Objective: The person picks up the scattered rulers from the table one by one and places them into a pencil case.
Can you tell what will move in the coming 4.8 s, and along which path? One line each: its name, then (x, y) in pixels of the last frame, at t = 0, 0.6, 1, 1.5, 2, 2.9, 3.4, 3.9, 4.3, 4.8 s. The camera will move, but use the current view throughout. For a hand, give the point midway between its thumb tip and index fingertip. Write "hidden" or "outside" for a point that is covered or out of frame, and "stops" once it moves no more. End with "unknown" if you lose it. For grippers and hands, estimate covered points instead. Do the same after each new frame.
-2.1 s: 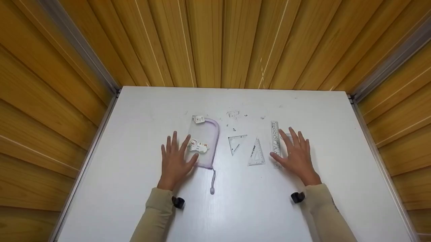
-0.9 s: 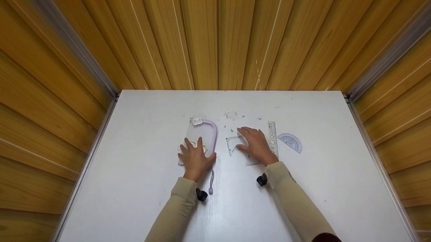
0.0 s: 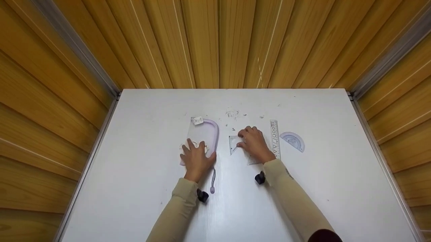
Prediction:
clear 45-degree set square: (234, 143) (236, 141) (236, 138) (239, 134) (235, 133) (223, 135) (209, 135) (203, 135) (199, 134) (196, 134)
right hand: (241, 142) (247, 139) (248, 140) (250, 138) (245, 138) (231, 140) (219, 140) (212, 142) (209, 143) (207, 146)

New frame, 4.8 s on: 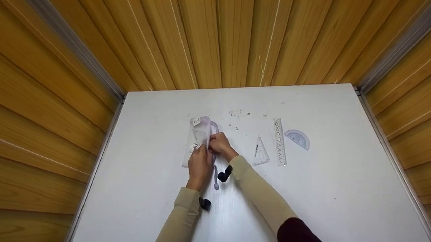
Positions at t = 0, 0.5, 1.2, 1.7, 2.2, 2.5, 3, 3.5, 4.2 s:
right hand: (211, 146) (210, 146) (211, 146) (215, 140) (220, 137) (225, 136) (235, 133) (247, 131) (262, 136)

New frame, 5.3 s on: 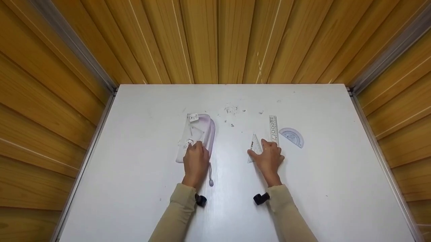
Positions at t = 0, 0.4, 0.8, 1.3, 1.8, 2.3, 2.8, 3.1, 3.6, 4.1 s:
clear narrow set square: (255, 147) (257, 147) (258, 147) (258, 151) (257, 148) (250, 146) (238, 143) (233, 141) (220, 137) (207, 136)
right hand: (260, 147) (260, 148) (259, 148) (263, 146) (261, 143) (254, 139) (243, 136) (238, 134) (224, 131) (214, 132)

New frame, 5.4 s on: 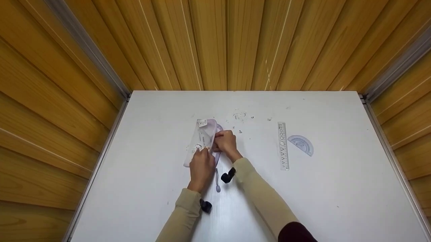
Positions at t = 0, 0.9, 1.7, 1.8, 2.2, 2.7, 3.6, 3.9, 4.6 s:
right hand: (218, 140) (214, 141) (216, 141) (216, 141) (217, 140) (220, 138) (243, 134) (250, 133) (263, 135)

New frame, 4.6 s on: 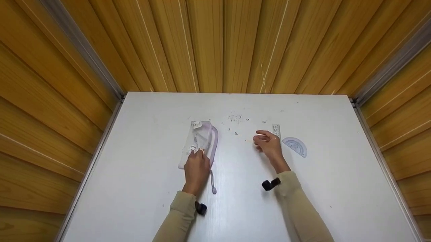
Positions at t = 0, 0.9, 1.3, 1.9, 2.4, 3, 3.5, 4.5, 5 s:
clear straight stencil ruler: (277, 132) (277, 132) (276, 144) (275, 143) (275, 144) (276, 146) (275, 147) (269, 146) (261, 146)
right hand: (259, 137) (279, 141) (282, 145) (281, 147) (281, 147) (282, 146) (281, 146) (274, 143) (266, 141)

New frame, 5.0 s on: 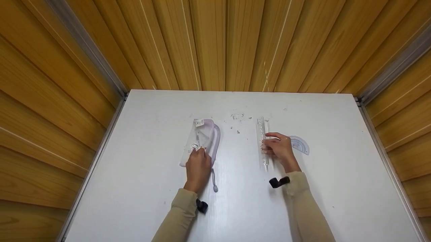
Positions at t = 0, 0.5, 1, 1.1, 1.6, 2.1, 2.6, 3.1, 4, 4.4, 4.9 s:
clear straight stencil ruler: (262, 144) (253, 142) (242, 142) (240, 142) (230, 143) (222, 143) (214, 142) (211, 142) (205, 141) stops
right hand: (268, 140) (258, 138) (247, 138) (246, 138) (235, 140) (224, 139) (217, 139) (216, 137) (211, 140) (210, 143) (209, 144)

